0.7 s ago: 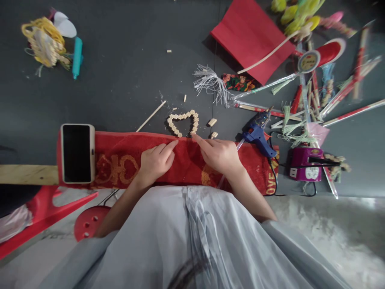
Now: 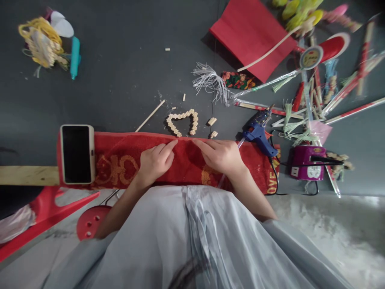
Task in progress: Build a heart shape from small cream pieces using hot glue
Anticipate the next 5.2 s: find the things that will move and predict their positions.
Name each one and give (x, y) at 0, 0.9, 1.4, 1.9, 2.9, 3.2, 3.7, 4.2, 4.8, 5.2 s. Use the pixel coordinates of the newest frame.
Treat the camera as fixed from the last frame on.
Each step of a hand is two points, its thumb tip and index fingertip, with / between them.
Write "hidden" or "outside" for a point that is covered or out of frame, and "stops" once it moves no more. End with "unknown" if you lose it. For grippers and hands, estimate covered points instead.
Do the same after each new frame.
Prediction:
left hand: (168, 149)/(175, 142) (168, 149)/(175, 142) (164, 144)/(167, 138) (167, 147)/(168, 136) (168, 147)/(170, 138) (169, 149)/(173, 142) (169, 150)/(174, 144) stops
right hand: (205, 146)/(193, 142) (200, 155)/(200, 160) (207, 146)/(200, 133) (203, 147)/(197, 132) (198, 142)/(199, 138) (195, 139)/(197, 134) (194, 137)/(197, 133) (195, 137)/(196, 134) (195, 137)/(197, 134) (195, 140)/(199, 141)

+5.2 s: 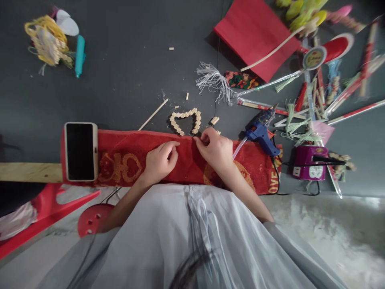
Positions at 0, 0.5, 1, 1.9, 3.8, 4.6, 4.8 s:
blue hot glue gun: (259, 129) (259, 129) (259, 129) (259, 129) (293, 123) (260, 127) (247, 124)
left hand: (172, 149)/(178, 144) (172, 150)/(178, 145) (172, 150)/(179, 145) (173, 150)/(179, 146) (184, 160)/(189, 154) (188, 153)/(190, 147) (190, 153)/(192, 149)
right hand: (198, 139)/(201, 140) (199, 141)/(203, 150) (199, 141)/(204, 150) (198, 139)/(204, 145) (282, 137)/(287, 127) (239, 142)/(239, 140) (230, 136)/(229, 139)

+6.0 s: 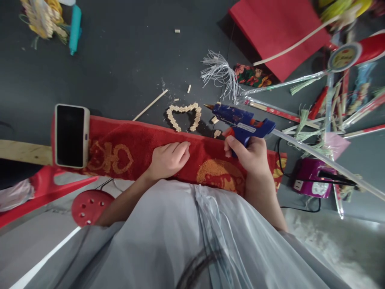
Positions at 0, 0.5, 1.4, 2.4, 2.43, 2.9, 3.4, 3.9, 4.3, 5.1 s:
blue hot glue gun: (240, 122) (239, 119) (243, 120) (245, 100) (244, 100) (241, 101) (242, 100) (245, 101) (242, 101) (235, 102)
left hand: (184, 147)/(187, 147) (183, 148)/(186, 148) (184, 149)/(187, 147) (167, 137)/(180, 130) (168, 138)/(180, 131) (169, 138)/(181, 132) (168, 137)/(179, 129) (165, 122)/(178, 110) (157, 125)/(168, 109) (160, 136)/(171, 126)
right hand: (225, 136)/(224, 141) (226, 137)/(223, 139) (227, 135)/(226, 137) (222, 122)/(227, 113) (222, 122)/(226, 113) (219, 123)/(221, 115) (220, 122)/(222, 114) (222, 122)/(224, 121) (220, 122)/(223, 124) (214, 120)/(218, 127)

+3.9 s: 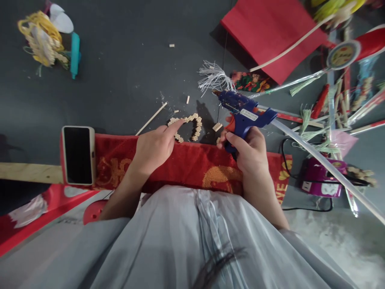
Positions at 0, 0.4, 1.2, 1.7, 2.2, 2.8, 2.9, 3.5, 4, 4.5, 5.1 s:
blue hot glue gun: (245, 112) (242, 112) (235, 113) (235, 113) (235, 113) (235, 114) (235, 114) (236, 115) (230, 110) stops
left hand: (167, 135)/(180, 121) (160, 138)/(169, 122) (164, 149)/(173, 137) (164, 149)/(173, 137) (166, 150)/(174, 138) (165, 150)/(172, 144) (164, 150)/(170, 148) (163, 150)/(170, 150) (167, 149)/(176, 140) (178, 133)/(191, 122) (181, 129)/(194, 122)
right hand: (224, 133)/(226, 131) (222, 133)/(225, 133) (216, 132)/(221, 137) (215, 133)/(221, 136) (215, 133)/(220, 139) (216, 134)/(220, 134) (216, 134)/(219, 130) (218, 133)/(221, 134) (211, 130)/(217, 130) (211, 131)/(215, 129) (210, 131)/(214, 123)

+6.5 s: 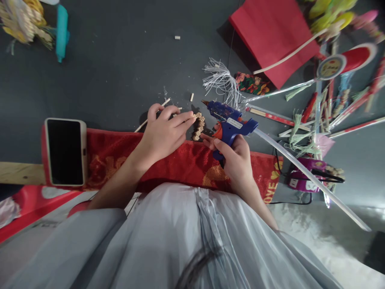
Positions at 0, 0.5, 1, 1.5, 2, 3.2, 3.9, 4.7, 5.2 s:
blue hot glue gun: (230, 121) (239, 117) (273, 104) (298, 95) (261, 112) (265, 111) stops
left hand: (188, 128)/(196, 122) (199, 143)/(197, 142) (195, 142)/(197, 142) (196, 150)/(192, 152) (196, 149)/(192, 151) (191, 146)/(187, 150) (191, 145)/(186, 154) (196, 138)/(191, 138) (196, 136)/(191, 138)

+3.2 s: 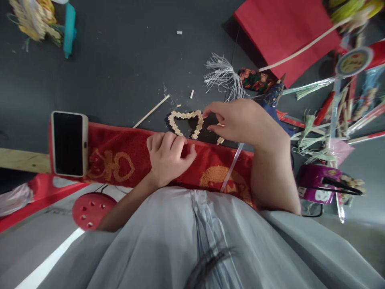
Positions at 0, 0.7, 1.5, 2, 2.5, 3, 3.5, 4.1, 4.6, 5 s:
left hand: (188, 144)/(183, 149) (188, 144)/(183, 153) (194, 137)/(189, 137) (194, 135)/(189, 137) (195, 135)/(190, 138) (195, 134)/(190, 138) (194, 134)/(190, 137) (195, 134)/(190, 137) (196, 136)/(191, 134) (195, 135)/(191, 137)
right hand: (213, 126)/(203, 117) (212, 124)/(205, 121) (206, 127)/(198, 129) (206, 126)/(198, 128) (206, 125)/(199, 130) (205, 126)/(199, 131) (205, 126)/(198, 130) (205, 126)/(200, 131) (208, 126)/(196, 125) (205, 125)/(197, 130)

